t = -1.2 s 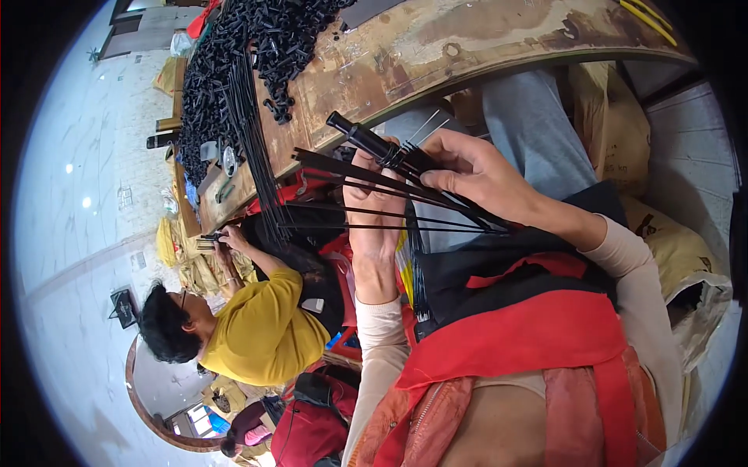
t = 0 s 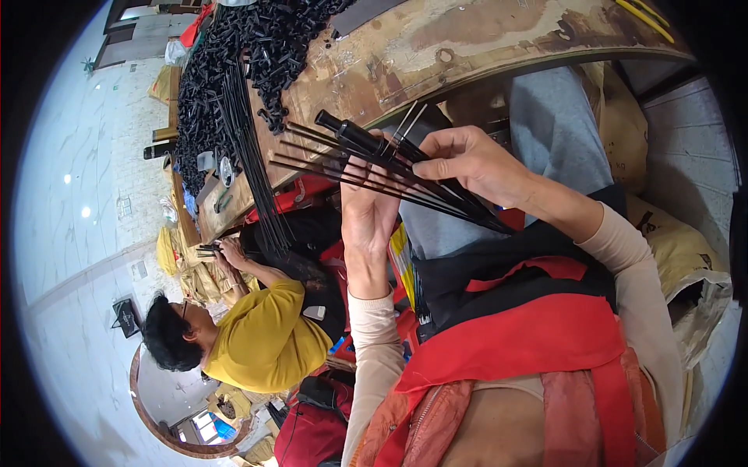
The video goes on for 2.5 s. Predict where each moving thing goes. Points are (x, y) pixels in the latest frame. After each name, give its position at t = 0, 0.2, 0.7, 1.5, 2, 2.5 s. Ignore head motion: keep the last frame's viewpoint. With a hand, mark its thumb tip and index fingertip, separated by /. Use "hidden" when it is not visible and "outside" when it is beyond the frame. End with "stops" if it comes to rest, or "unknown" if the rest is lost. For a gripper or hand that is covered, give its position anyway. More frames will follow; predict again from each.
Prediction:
left hand: (383, 169)/(374, 135) (386, 170)/(377, 135) (388, 171)/(383, 132) (402, 143)/(385, 132) (398, 142)/(391, 121) (405, 141)/(395, 126)
right hand: (420, 172)/(416, 168) (422, 176)/(418, 169) (424, 164)/(415, 155) (422, 163)/(423, 144) (420, 152)/(420, 135) (420, 155)/(412, 141)

